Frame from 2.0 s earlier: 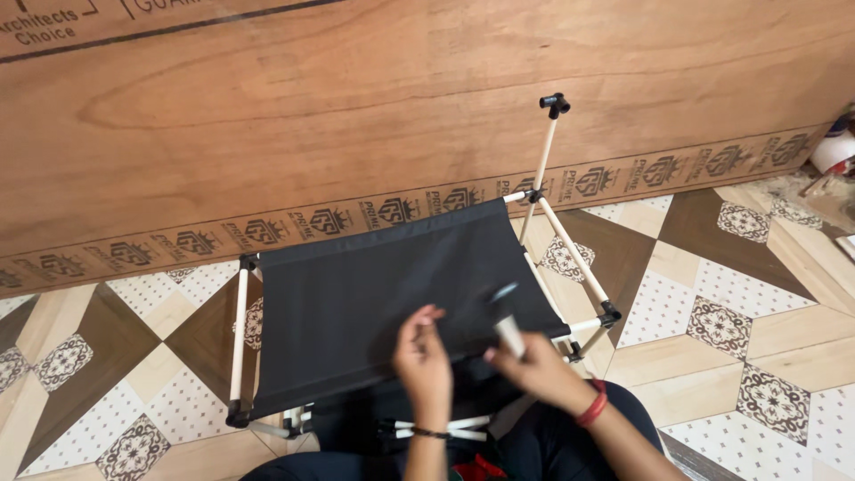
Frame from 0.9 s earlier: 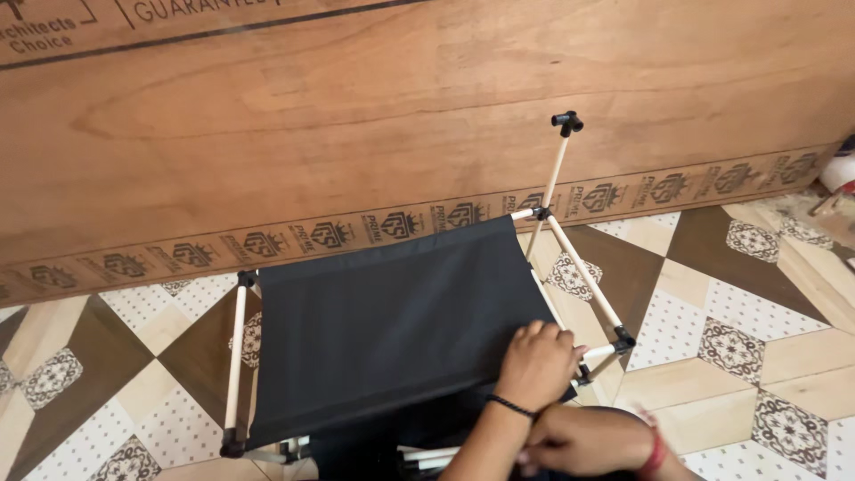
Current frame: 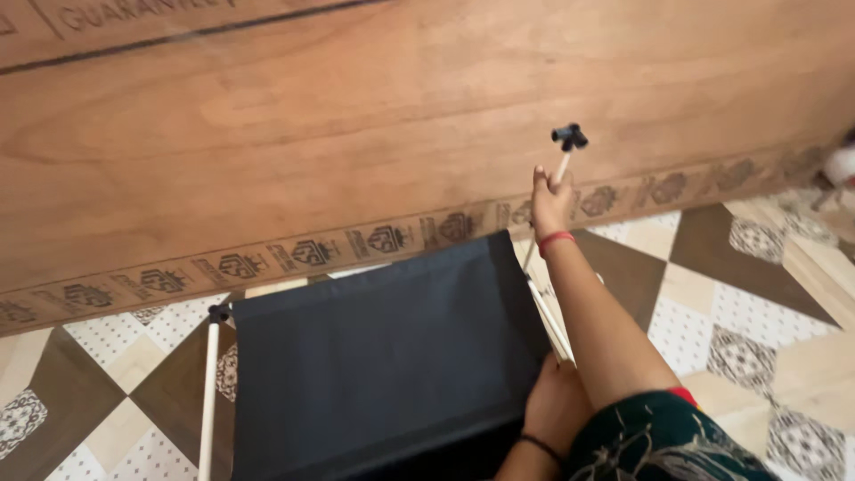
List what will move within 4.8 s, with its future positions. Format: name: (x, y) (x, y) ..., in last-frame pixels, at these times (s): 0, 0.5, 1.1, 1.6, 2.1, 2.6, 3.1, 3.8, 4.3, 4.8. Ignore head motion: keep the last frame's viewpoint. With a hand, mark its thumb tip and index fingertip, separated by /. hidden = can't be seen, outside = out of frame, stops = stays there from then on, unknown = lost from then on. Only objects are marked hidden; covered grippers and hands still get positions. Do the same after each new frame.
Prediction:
short white rod with black connector: (561, 171) (567, 173) (570, 173) (564, 171) (565, 169) (570, 171) (568, 173) (583, 177) (580, 240) outside
left hand: (600, 391)/(590, 395) (595, 393)/(587, 400) (603, 397)/(592, 404) (617, 390)/(586, 395) (594, 401)/(585, 405) (593, 392)/(587, 400) (587, 405)/(579, 402) (610, 396)/(590, 399) (526, 456)/(519, 419) outside
right hand: (537, 174)/(547, 185) (537, 169)/(545, 191) (545, 196)/(561, 204) (544, 202)/(556, 196) (521, 187)/(549, 186) (535, 176)/(545, 194) (534, 185)/(551, 193) (537, 179)/(544, 200) (529, 250)/(537, 272) outside

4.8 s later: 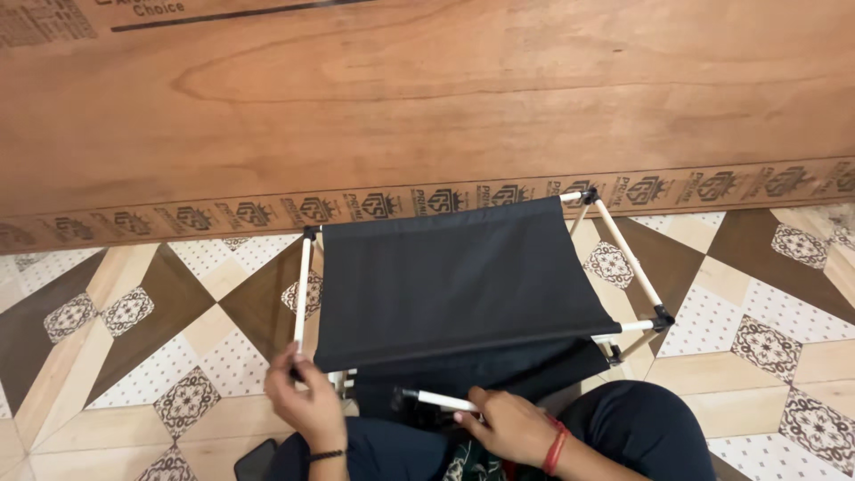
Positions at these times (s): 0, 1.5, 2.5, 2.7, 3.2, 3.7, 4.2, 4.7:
left hand: (301, 357)/(295, 349) (290, 361)/(302, 349) (292, 359)/(309, 350) (293, 358)/(310, 350) stops
right hand: (463, 419)/(481, 416) (417, 434)/(418, 428) (322, 379)/(317, 359) (330, 380)/(326, 362) (316, 374)/(330, 370) (326, 374)/(333, 370) (329, 374)/(324, 364) (324, 380)/(320, 356)

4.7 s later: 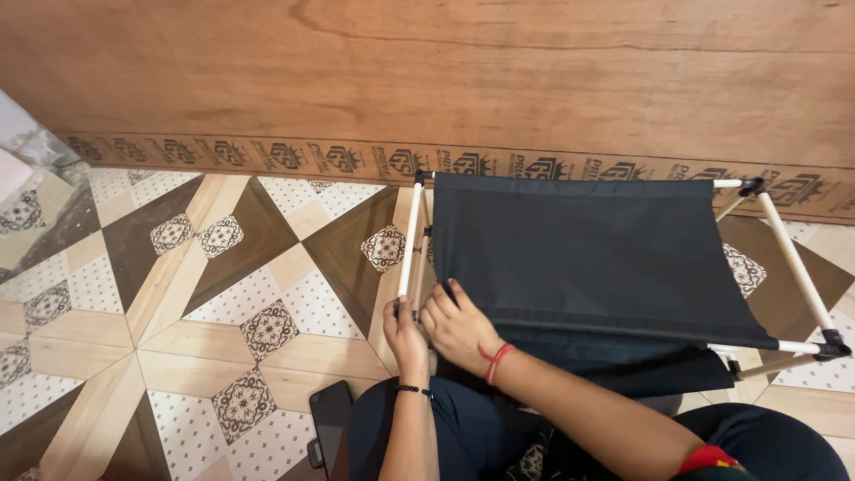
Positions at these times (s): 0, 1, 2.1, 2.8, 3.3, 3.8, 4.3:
black fabric rack shelf with white rods: (585, 255) (589, 253) (579, 249) (564, 248) (559, 251) (556, 251) (541, 252)
left hand: (402, 297)/(411, 298) (400, 299)/(409, 298) (402, 297)/(399, 295) (790, 342)/(798, 316) (815, 347)/(802, 330) (824, 338)/(796, 331) (790, 335)/(786, 352)
right hand: (431, 329)/(428, 305) (427, 313)/(431, 309) (495, 353)/(498, 321) (800, 347)/(819, 336) (809, 337)/(809, 340) (804, 339)/(807, 338) (801, 338)/(807, 332)

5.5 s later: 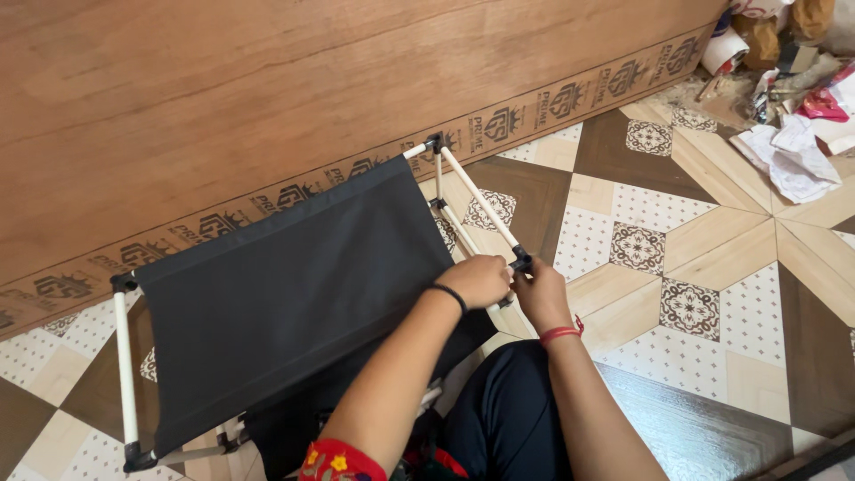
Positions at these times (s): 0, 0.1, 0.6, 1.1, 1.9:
left hand: (509, 277)/(497, 286) (503, 275)/(503, 287) (505, 287)/(499, 278) (484, 272)/(480, 273) (491, 281)/(489, 276)

